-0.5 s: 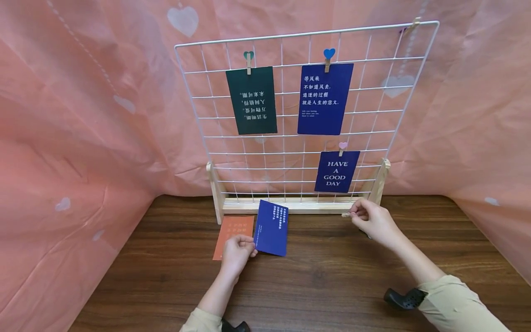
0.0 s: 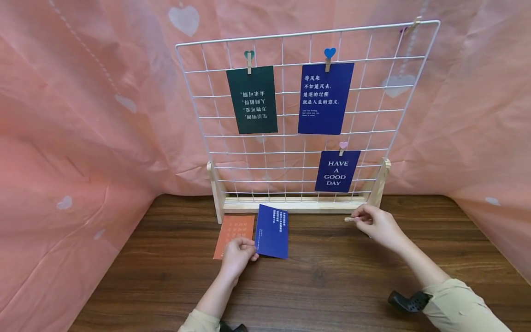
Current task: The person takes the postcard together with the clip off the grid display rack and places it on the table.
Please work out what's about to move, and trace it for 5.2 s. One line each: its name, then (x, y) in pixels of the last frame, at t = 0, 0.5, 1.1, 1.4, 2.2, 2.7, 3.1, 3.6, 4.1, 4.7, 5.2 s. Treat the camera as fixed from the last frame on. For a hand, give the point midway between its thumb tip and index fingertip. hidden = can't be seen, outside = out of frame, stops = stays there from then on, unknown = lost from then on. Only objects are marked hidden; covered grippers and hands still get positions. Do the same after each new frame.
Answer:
wooden clip with pink heart: (351, 219) (353, 226) (355, 236) (356, 237) (358, 239) (359, 239) (358, 239) (359, 240) stops
left hand: (260, 247) (259, 249) (259, 250) (258, 249) (265, 237) (274, 232) (286, 224) (299, 215) (308, 211) (315, 200) (316, 187)
right hand: (360, 220) (360, 226) (363, 235) (363, 235) (365, 239) (366, 241) (366, 241) (366, 241) stops

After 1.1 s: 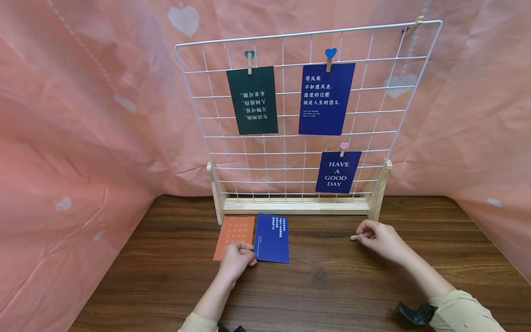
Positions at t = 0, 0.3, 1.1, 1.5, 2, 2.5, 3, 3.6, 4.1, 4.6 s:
left hand: (259, 251) (259, 250) (265, 238) (274, 233) (286, 225) (300, 216) (308, 212) (316, 201) (317, 188) (320, 186)
right hand: (364, 236) (364, 236) (366, 241) (367, 242) (367, 242) (367, 243) (367, 241) (368, 241) (371, 241) (364, 209)

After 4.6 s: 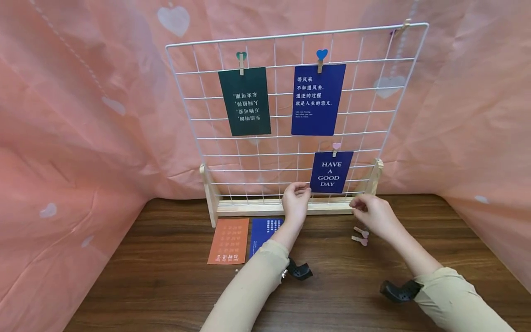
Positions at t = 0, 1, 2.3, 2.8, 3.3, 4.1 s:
blue HAVE A GOOD DAY postcard: (331, 172) (331, 172) (329, 175) (330, 178) (326, 186) (307, 215)
wooden clip with pink heart: (336, 148) (336, 149) (338, 153) (342, 154) (347, 156) (354, 190)
left hand: (313, 187) (316, 189) (316, 191) (315, 194) (313, 203) (295, 230)
right hand: (357, 208) (343, 145) (341, 149) unknown

